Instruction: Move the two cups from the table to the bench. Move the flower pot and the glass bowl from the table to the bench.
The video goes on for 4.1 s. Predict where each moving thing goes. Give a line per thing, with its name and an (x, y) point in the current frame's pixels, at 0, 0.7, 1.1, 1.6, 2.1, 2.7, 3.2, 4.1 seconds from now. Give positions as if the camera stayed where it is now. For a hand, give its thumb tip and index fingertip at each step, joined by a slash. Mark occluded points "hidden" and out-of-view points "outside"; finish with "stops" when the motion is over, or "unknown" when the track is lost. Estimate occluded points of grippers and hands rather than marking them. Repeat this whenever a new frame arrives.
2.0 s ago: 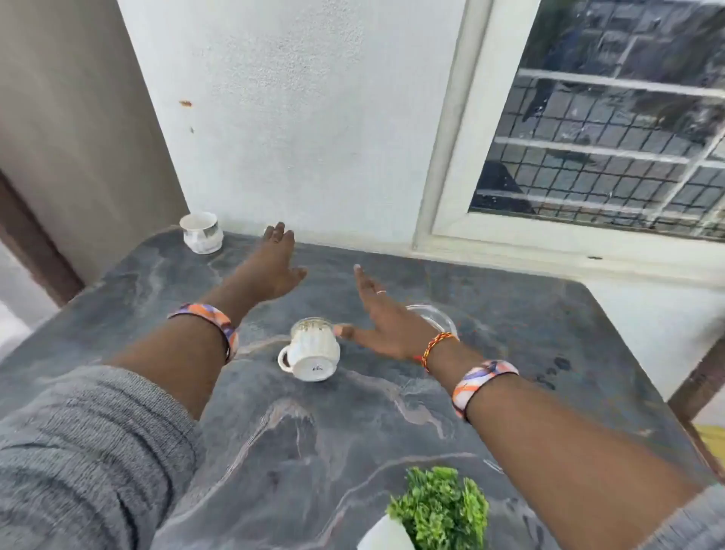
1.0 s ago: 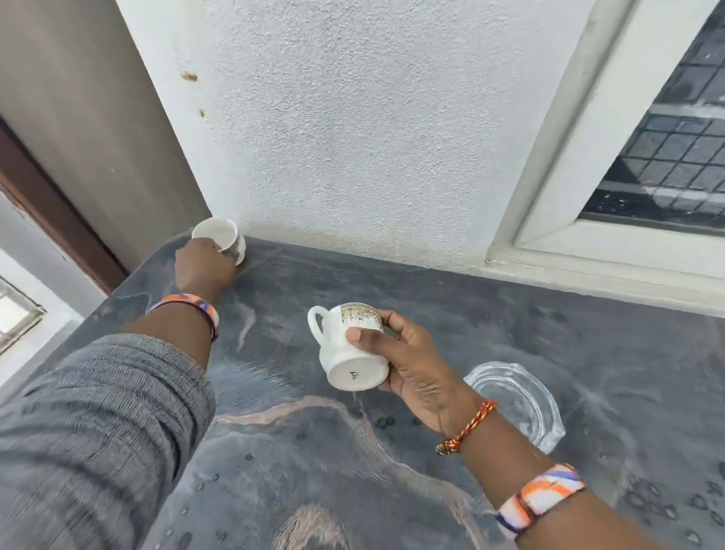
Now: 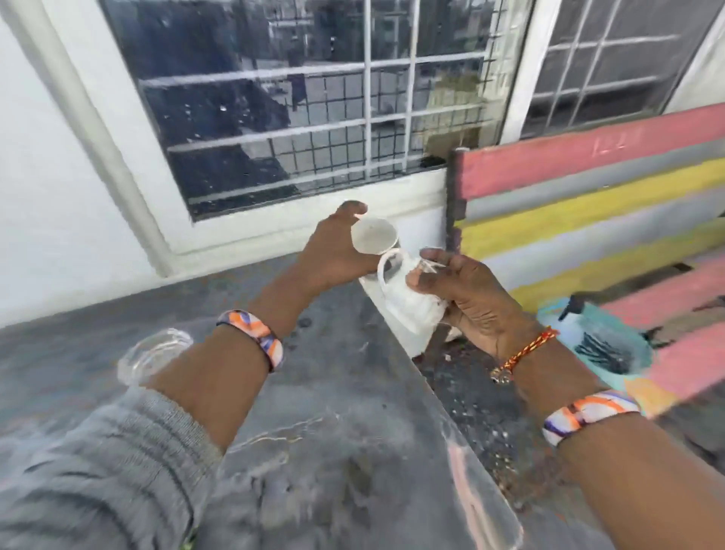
white cup with gold trim: (415, 291) outside outside outside outside stops
white cup with gold trim: (374, 242) outside outside outside (722, 351) (723, 357) stops
left hand: (399, 256)/(372, 207) outside outside outside/(693, 337) outside/(691, 343) outside/(709, 335) (627, 484)/(612, 481) outside/(150, 494)
right hand: (402, 284)/(411, 258) outside outside outside outside outside (661, 453)/(628, 449) (244, 388)/(234, 388)

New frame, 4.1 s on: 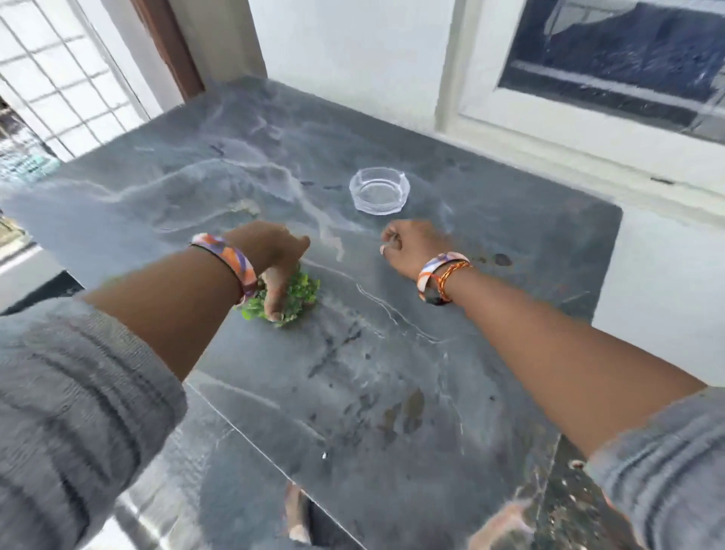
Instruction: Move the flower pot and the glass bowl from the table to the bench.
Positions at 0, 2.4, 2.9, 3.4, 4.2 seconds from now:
small green plant in white pot: (281, 295) hidden hidden hidden outside
clear glass bowl: (379, 191) outside outside outside outside
left hand: (274, 320)/(291, 251) outside unknown

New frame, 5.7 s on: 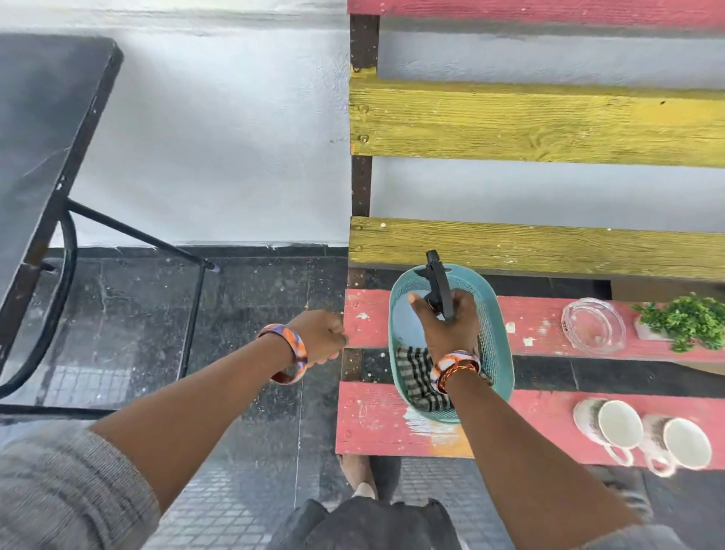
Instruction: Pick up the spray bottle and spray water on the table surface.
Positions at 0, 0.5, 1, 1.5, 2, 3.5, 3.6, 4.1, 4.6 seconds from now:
white spray bottle with black trigger: (421, 312) (432, 325) (269, 381) outside outside outside outside outside outside
left hand: (341, 337)/(336, 351) (328, 333)/(329, 341) (245, 460)/(258, 409) outside outside outside outside outside outside
right hand: (412, 299)/(434, 302) (428, 279)/(431, 264) (159, 303)/(192, 272) outside outside outside outside outside outside

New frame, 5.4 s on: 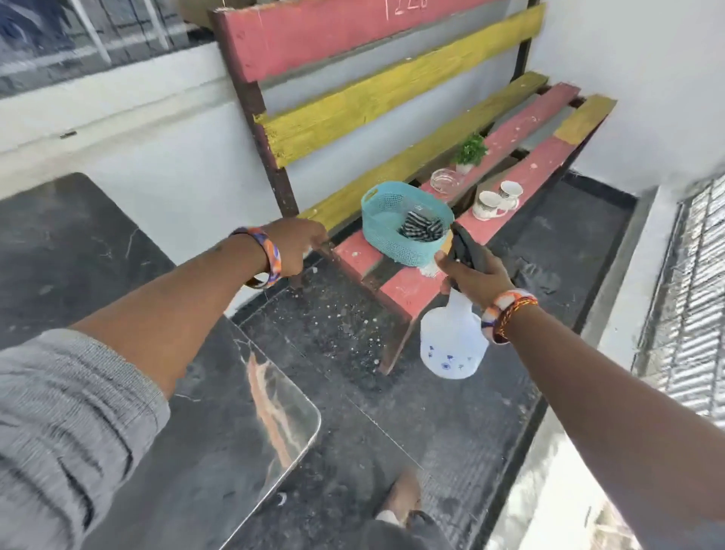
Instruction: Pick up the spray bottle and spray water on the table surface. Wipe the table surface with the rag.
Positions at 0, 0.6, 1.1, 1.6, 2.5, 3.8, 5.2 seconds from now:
white spray bottle with black trigger: (455, 321) (427, 189) (387, 200) stops
black and white checkered rag: (421, 227) (421, 227) (421, 227) (412, 229) (420, 221) (105, 254) (57, 236)
left hand: (292, 263)/(320, 237) (348, 226)/(329, 233) (380, 211)/(370, 209) (378, 222)/(373, 237) (392, 238)/(382, 244) outside outside
right hand: (432, 258)/(443, 244) (430, 177)/(440, 159) (386, 202)/(398, 181) (439, 236)/(428, 245) (427, 214)/(429, 217) (150, 205)/(174, 191) (49, 233)/(71, 205)

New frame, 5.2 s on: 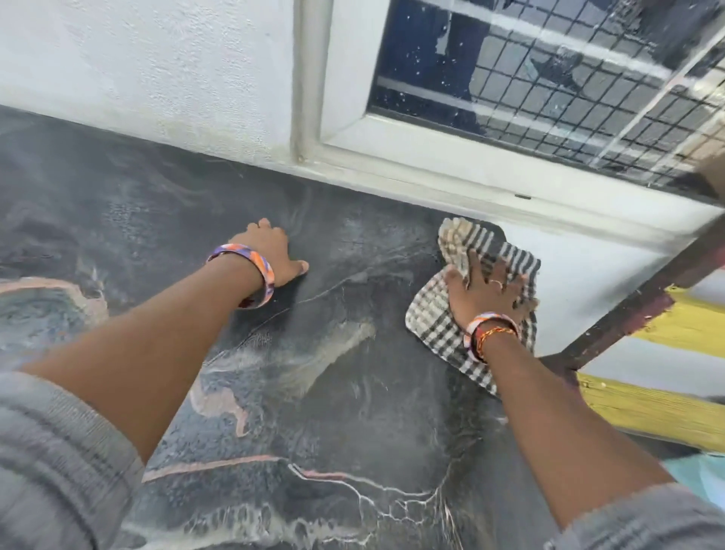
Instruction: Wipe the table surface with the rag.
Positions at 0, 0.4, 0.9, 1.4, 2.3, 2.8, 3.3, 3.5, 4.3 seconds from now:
black and white checkered rag: (473, 301) (316, 226) (442, 246) (410, 242) (226, 253) (503, 430) (238, 362) (223, 425) outside
left hand: (306, 260)/(274, 239) (307, 276)/(286, 249) (317, 272)/(275, 256) (317, 269)/(279, 252) (153, 225)/(162, 206) (305, 289)/(318, 273) (84, 271)/(88, 249) (89, 290)/(93, 274) outside
right hand: (449, 272)/(472, 254) (281, 222)/(280, 194) (415, 220)/(432, 204) (404, 217)/(414, 199) (195, 250)/(196, 217) (516, 400)/(547, 386) (184, 349)/(211, 290) (156, 421)/(201, 347) outside

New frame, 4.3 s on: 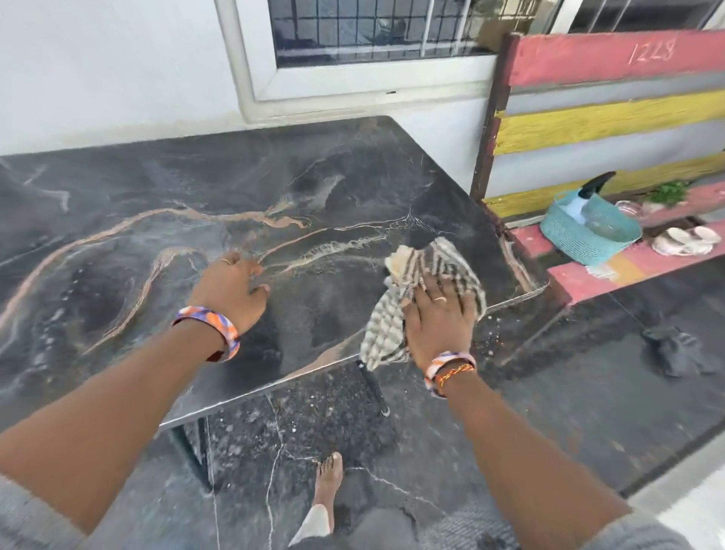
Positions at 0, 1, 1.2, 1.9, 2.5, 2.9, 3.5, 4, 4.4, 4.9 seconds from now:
black and white checkered rag: (419, 297) (308, 337) (189, 374) (217, 250) (303, 211) (140, 212) (268, 156) (76, 172) outside outside
left hand: (261, 283)/(256, 265) (174, 319)/(168, 304) (106, 314)/(98, 306) (64, 242)/(71, 249) (87, 209)/(82, 207) (48, 199)/(52, 198) (61, 193)/(69, 186) outside/(13, 192) outside outside
right hand: (409, 302)/(411, 295) (271, 392)/(277, 354) (105, 444)/(116, 387) (182, 238)/(188, 212) (282, 188)/(306, 175) (108, 203)/(99, 186) (243, 142)/(257, 132) (28, 166)/(22, 151) outside outside

